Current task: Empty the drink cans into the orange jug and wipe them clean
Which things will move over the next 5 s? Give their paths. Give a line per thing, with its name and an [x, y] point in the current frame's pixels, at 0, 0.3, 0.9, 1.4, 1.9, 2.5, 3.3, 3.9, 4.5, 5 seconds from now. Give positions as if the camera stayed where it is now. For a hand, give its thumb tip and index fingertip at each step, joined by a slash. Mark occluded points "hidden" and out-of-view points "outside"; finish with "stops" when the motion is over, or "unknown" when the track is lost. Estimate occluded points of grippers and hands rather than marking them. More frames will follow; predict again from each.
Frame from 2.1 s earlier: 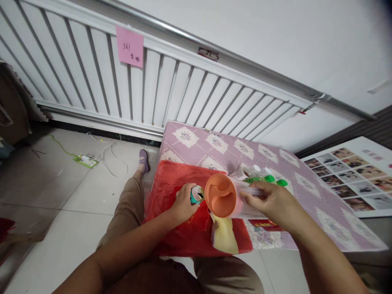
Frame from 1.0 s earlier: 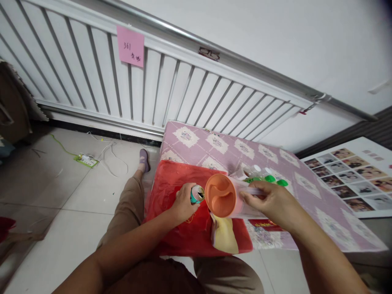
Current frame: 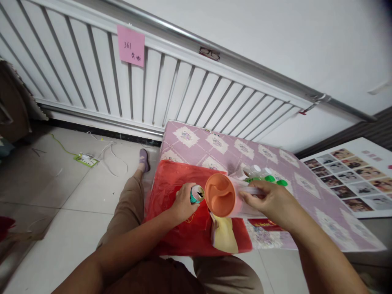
clear jug with orange lid: [231, 197] [231, 197] [230, 197] [230, 197] [230, 197] [229, 197] [233, 199] [240, 182] [219, 168] [215, 167]
teal drink can: [196, 195] [196, 195] [196, 195] [195, 195] [196, 195] [196, 195] [195, 195] [191, 201] stops
left hand: [195, 204]/[195, 185] [195, 204]/[195, 185] [195, 204]/[195, 185] [195, 204]/[195, 185] [195, 204]/[195, 186] [196, 205]/[195, 186] [196, 204]/[195, 185] [191, 208]/[191, 190] stops
right hand: [242, 192]/[250, 198] [242, 192]/[249, 198] [241, 192]/[249, 198] [241, 192]/[249, 198] [241, 193]/[250, 198] [241, 193]/[251, 199] [248, 192]/[251, 197] [274, 181]/[271, 190] [242, 172]/[234, 181] [233, 177]/[226, 177]

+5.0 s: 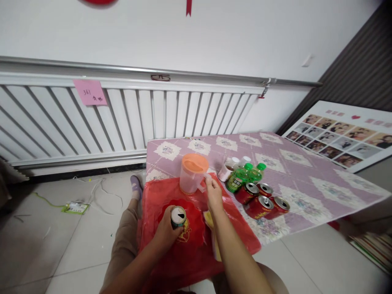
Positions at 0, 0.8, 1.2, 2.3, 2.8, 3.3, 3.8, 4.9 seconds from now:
yellow sponge cloth: [212, 232] [224, 230] [218, 230] [202, 234] [202, 236] [202, 234] [205, 232] [233, 228]
right hand: [207, 178]/[204, 180] [224, 230]/[222, 219] [217, 226]/[214, 212] [193, 238]/[185, 223] [192, 240]/[184, 225] [193, 239]/[185, 224] [194, 237]/[187, 223] [221, 229]/[216, 215]

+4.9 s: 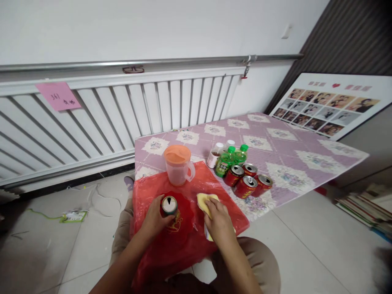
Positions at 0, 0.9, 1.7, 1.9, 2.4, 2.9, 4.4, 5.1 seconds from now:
teal drink can: [169, 209] [167, 207] [205, 217] [230, 213] [262, 209] [267, 203] [210, 202] [229, 192]
yellow sponge cloth: [209, 211] [215, 215] [238, 219] stops
left hand: [170, 216]/[164, 196] [170, 212]/[166, 196] [196, 228]/[192, 200] [189, 223]/[189, 204] [178, 229]/[176, 214] [179, 228]/[178, 215] [207, 253]/[214, 233] [208, 253]/[214, 233]
right hand: [208, 213]/[203, 201] [202, 220]/[201, 206] [204, 229]/[207, 205] [224, 220]/[233, 205] [254, 209]/[265, 205] [258, 202]/[269, 199] [206, 209]/[214, 193] [224, 194]/[234, 187]

